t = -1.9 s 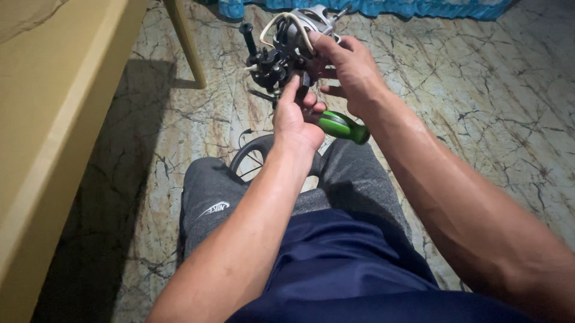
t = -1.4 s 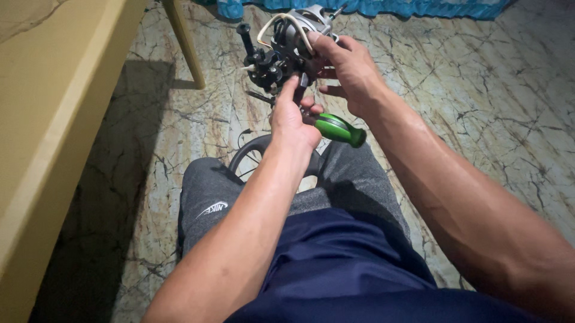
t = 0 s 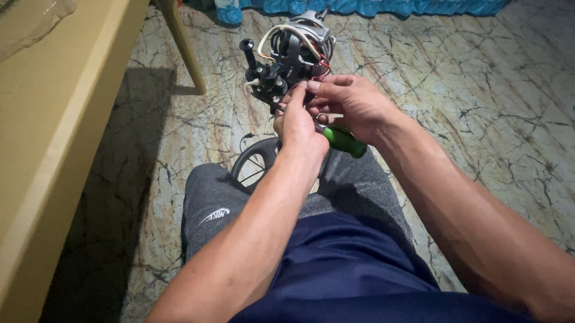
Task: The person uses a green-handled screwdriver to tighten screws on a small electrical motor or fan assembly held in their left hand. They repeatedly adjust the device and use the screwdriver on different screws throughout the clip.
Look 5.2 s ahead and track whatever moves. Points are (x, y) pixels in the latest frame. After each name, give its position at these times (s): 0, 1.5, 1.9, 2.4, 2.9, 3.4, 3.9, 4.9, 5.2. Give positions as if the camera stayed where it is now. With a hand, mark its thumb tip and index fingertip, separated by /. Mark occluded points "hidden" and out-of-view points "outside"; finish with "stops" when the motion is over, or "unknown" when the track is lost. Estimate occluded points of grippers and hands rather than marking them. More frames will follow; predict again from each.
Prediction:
left hand: (301, 81)/(300, 88) (307, 74)/(311, 86) (305, 75)/(312, 83) (301, 78)/(303, 86) (300, 80)/(305, 91) (299, 81)/(302, 90) (301, 78)/(307, 88) stops
right hand: (312, 84)/(315, 89) (321, 76)/(319, 85) (319, 75)/(318, 84) (318, 79)/(318, 86) (316, 84)/(315, 89) (317, 83)/(316, 88) (318, 81)/(317, 86) stops

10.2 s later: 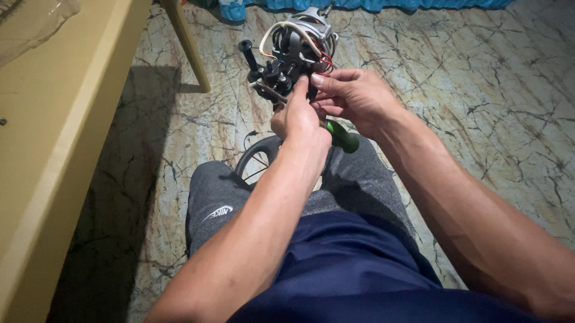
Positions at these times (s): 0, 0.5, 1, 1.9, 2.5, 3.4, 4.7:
green-handled screwdriver: (336, 132) (334, 133) (335, 132) (337, 133) (343, 137) (356, 137) (354, 148)
left hand: (302, 77)/(307, 81) (303, 77)/(304, 82) (301, 75)/(305, 83) (308, 74)/(310, 82) (304, 65)/(315, 82) (285, 64)/(316, 74) (311, 71)/(321, 75)
right hand: (317, 77)/(317, 82) (318, 78)/(318, 83) (318, 78)/(317, 84) (326, 112)/(319, 116) (326, 114)/(321, 107) (364, 130)/(355, 128) (350, 140)/(344, 155)

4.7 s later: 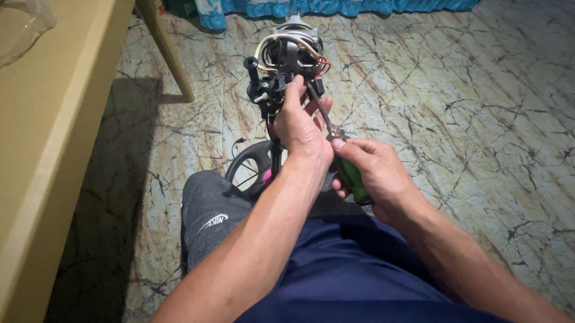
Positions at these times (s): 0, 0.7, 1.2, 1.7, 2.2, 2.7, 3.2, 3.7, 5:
green-handled screwdriver: (341, 151) (340, 149) (342, 149) (342, 147) (343, 144) (345, 143) (349, 136) (370, 123) (378, 116)
stand fan with exposed motor assembly: (286, 66) (284, 66) (284, 66) (284, 64) (285, 65) (288, 64) (293, 61) (298, 62) (300, 63)
left hand: (295, 78)/(305, 81) (311, 92)/(305, 86) (313, 90)/(303, 85) (312, 88)/(304, 84) (303, 92)/(302, 85) (228, 71)/(232, 73) (284, 63)/(275, 31) (299, 68)/(278, 30) (295, 68)/(273, 33)
right hand: (338, 143)/(332, 158) (342, 133)/(335, 149) (348, 148)/(344, 149) (354, 135)/(348, 142) (345, 144)/(346, 137) (342, 147)/(349, 137) (345, 149)/(353, 136) (373, 133)/(375, 120) (392, 123)/(404, 119)

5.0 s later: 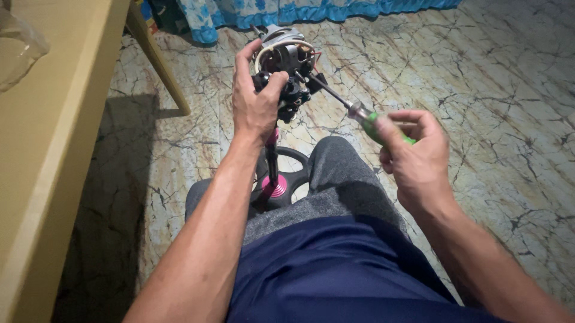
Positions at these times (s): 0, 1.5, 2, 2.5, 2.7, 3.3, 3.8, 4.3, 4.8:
green-handled screwdriver: (366, 118) (365, 118) (359, 128) (350, 131) (354, 127) (358, 123) (365, 119) stops
left hand: (280, 76)/(258, 43) (280, 75)/(259, 44) (282, 78)/(255, 38) (285, 76)/(256, 39) (284, 76)/(256, 39) (283, 76)/(256, 39) (282, 74)/(256, 39) (283, 74)/(255, 38) (297, 119)/(268, 105)
right hand: (379, 123)/(391, 119) (374, 125)/(375, 117) (369, 133)/(367, 129) (341, 152)/(359, 135) (352, 144)/(361, 127) (366, 136)/(378, 127) (372, 134)/(381, 122) (365, 134)/(375, 114) (364, 132)/(374, 110)

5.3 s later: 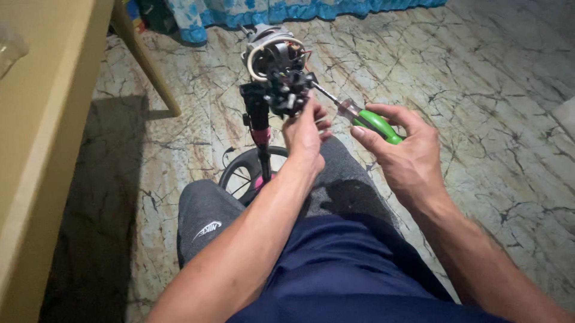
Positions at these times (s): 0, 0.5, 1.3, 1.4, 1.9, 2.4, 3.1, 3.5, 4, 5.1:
green-handled screwdriver: (357, 114) (348, 127) (348, 132) (348, 133) (344, 140) (340, 145) (343, 143) (346, 143) (348, 140) (355, 131)
stand fan with exposed motor assembly: (278, 70) (264, 69) (268, 68) (269, 68) (273, 69) (274, 72) (281, 75) stops
left hand: (311, 97)/(320, 110) (275, 87)/(287, 93) (285, 87)/(293, 84) (286, 86)/(293, 85) (293, 88)/(298, 84) (292, 90)/(296, 87) (302, 85)/(304, 77) (304, 87)/(305, 76) (297, 83)/(304, 77) (298, 83)/(304, 76)
right hand: (355, 132)/(368, 110) (346, 145)/(360, 119) (344, 152)/(361, 127) (343, 153)/(360, 129) (340, 161)/(359, 133) (334, 166)/(353, 139) (343, 159)/(349, 141) (342, 161)/(355, 137) (341, 161)/(355, 134) (347, 154)/(372, 130)

